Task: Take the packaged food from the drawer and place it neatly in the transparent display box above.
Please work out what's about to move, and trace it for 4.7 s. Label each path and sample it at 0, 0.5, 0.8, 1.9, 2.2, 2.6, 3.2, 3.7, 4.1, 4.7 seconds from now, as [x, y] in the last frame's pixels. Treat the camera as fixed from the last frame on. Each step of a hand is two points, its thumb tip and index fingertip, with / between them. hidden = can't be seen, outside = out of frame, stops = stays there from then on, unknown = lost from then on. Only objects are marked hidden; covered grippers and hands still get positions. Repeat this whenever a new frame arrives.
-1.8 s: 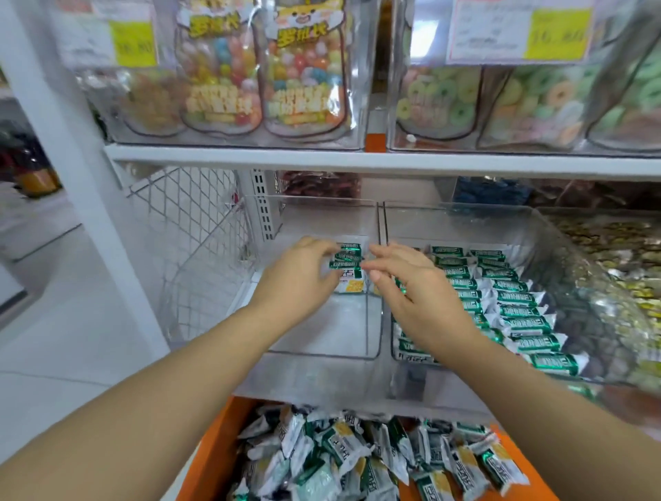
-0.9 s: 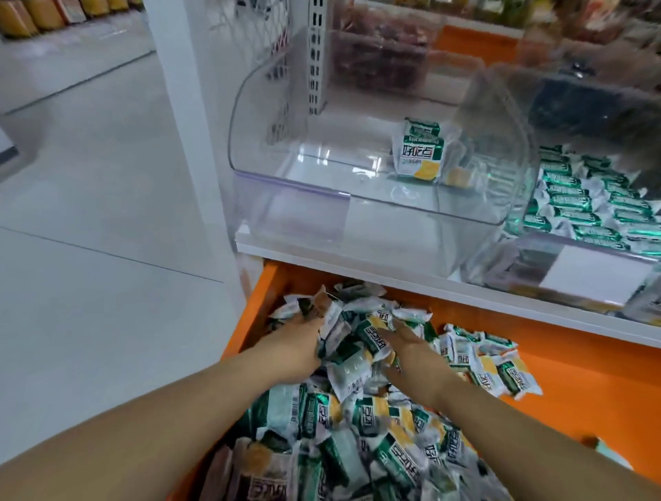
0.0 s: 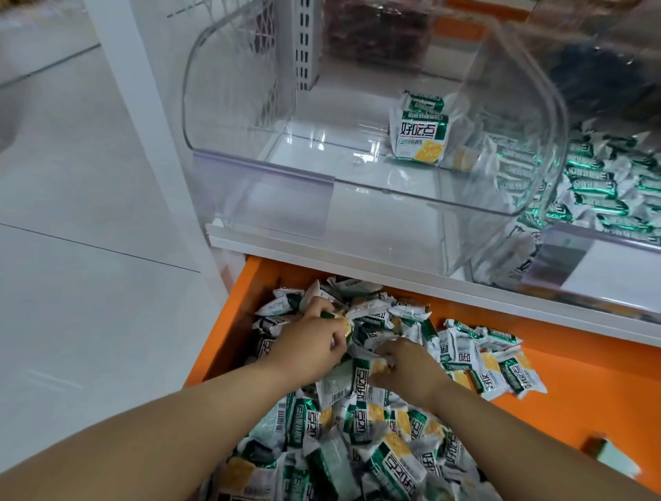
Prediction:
green and white snack packet: [336, 323] [337, 327] [382, 343] [415, 47] [412, 127] [431, 139] [430, 132] stops
green and white snack packet: [364, 376] [390, 368] [474, 414] [466, 74] [421, 150] [434, 162] [431, 156] [424, 158] stops
left hand: [345, 345]/[344, 344] [353, 354]/[346, 294] [391, 364]/[422, 305] [432, 133]/[456, 13] [400, 171]/[423, 112] [414, 166]/[441, 121] [424, 163]/[423, 102] [399, 267]/[424, 256] [287, 361]/[314, 337] [289, 380]/[319, 348]
right hand: [368, 375]/[371, 344] [388, 368]/[393, 340] [450, 388]/[441, 346] [595, 143]/[522, 90] [562, 147]/[512, 91] [552, 156]/[509, 87] [557, 153]/[515, 79] [492, 285]/[452, 275] [393, 362]/[371, 346] [352, 404]/[340, 377]

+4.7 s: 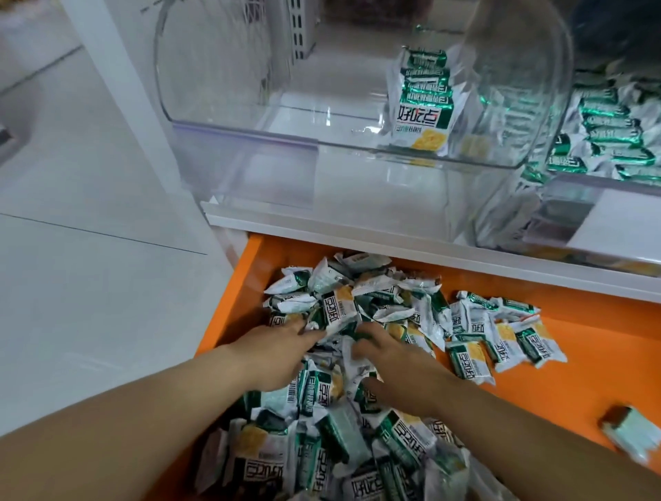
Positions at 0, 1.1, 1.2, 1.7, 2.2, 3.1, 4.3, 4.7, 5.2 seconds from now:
green and white snack packet: hidden [392, 350] [449, 352] outside outside [378, 21] [427, 118] stops
green and white snack packet: hidden [496, 369] [540, 374] outside outside [452, 62] [425, 150] [420, 147] [420, 147]
left hand: [298, 354]/[327, 323] [383, 348]/[420, 332] [427, 351]/[479, 343] [624, 405]/outside unknown
right hand: [361, 376]/[348, 350] [487, 360]/[490, 305] [533, 365]/[530, 304] outside outside [584, 81]/[573, 17] [557, 81]/[554, 2] [594, 89]/[554, 76] [386, 325]/[377, 323]

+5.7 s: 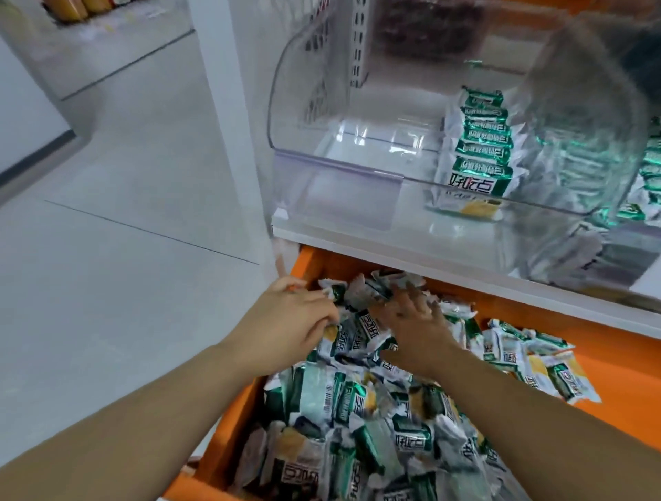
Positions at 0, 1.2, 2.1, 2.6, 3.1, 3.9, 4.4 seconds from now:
green and white snack packet: hidden [521, 403] [601, 286] outside outside [525, 10] [502, 181]
green and white snack packet: hidden [555, 455] hidden hidden hidden [552, 56] [491, 210]
left hand: [325, 319]/[334, 328] [559, 359]/[512, 366] [590, 217]/[554, 228] outside outside [538, 104]/outside [487, 217]/[496, 173]
right hand: [378, 348]/[368, 296] [583, 492]/[535, 417] unknown

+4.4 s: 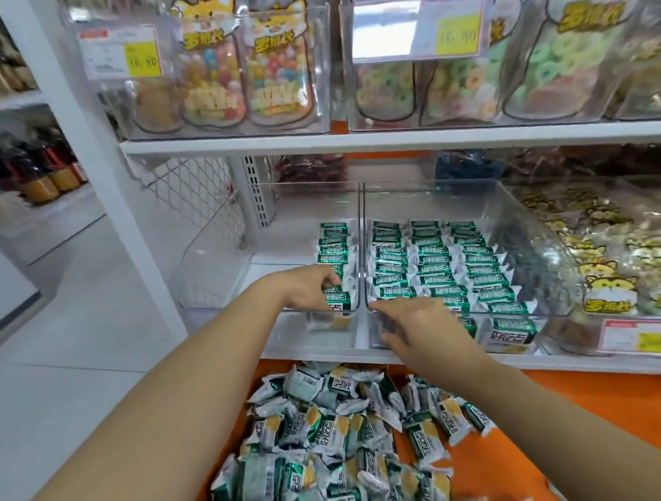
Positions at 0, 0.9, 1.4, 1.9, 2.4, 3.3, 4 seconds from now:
green and white snack packet: [335, 289] [321, 288] [321, 288] [321, 288] hidden hidden hidden
green and white snack packet: hidden hidden hidden [342, 435] [291, 314] [324, 322] [328, 326]
left hand: [330, 313]/[337, 282] [290, 378]/[299, 373] [253, 420]/[266, 404] [331, 418]/[330, 438] [299, 323]/[298, 318] [324, 300]/[321, 304] [336, 311]/[316, 309]
right hand: [376, 322]/[361, 293] [362, 411]/[351, 407] [360, 479]/[355, 437] [345, 418]/[341, 421] [359, 355]/[344, 333] [408, 331]/[408, 298] [413, 325]/[411, 302]

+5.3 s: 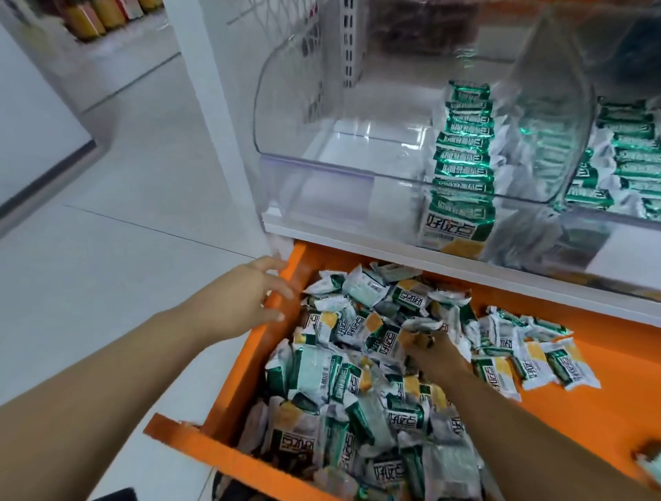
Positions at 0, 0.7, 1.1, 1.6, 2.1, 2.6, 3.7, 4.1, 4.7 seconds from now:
pair of green and white snack packets: hidden [364, 338] [370, 332] [365, 338] [416, 333] [621, 259] [415, 102] [417, 106] [412, 110]
right hand: [402, 341]/[410, 355] [385, 343]/[389, 319] [387, 320]/[406, 293] [361, 347]/[373, 318] [403, 366]/[426, 300] unknown

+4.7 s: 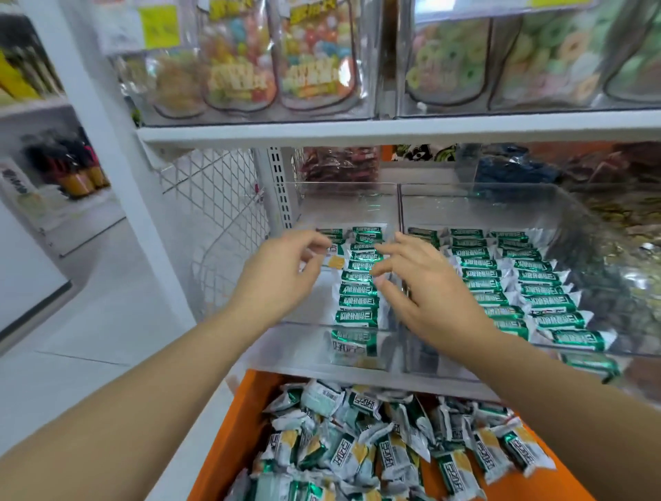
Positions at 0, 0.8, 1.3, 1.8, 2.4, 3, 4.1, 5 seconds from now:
green and white snack packet: hidden hidden hidden hidden [278, 442] [308, 401] [246, 328] [316, 246]
green and white snack packet: hidden hidden hidden hidden [304, 415] outside [257, 358] [319, 264]
left hand: [318, 253]/[330, 241] [238, 428]/[252, 416] [235, 424]/[252, 414] [238, 424]/[250, 414] [281, 397]/[275, 437] [293, 383]/[303, 362] [268, 367]/[249, 293] [248, 314]/[243, 283]
right hand: [373, 274]/[368, 277] [318, 455]/[312, 426] [315, 431]/[320, 424] [300, 447]/[275, 426] [360, 484]/[312, 448] outside/[309, 491] [256, 371]/[206, 298] [332, 263]/[326, 233]

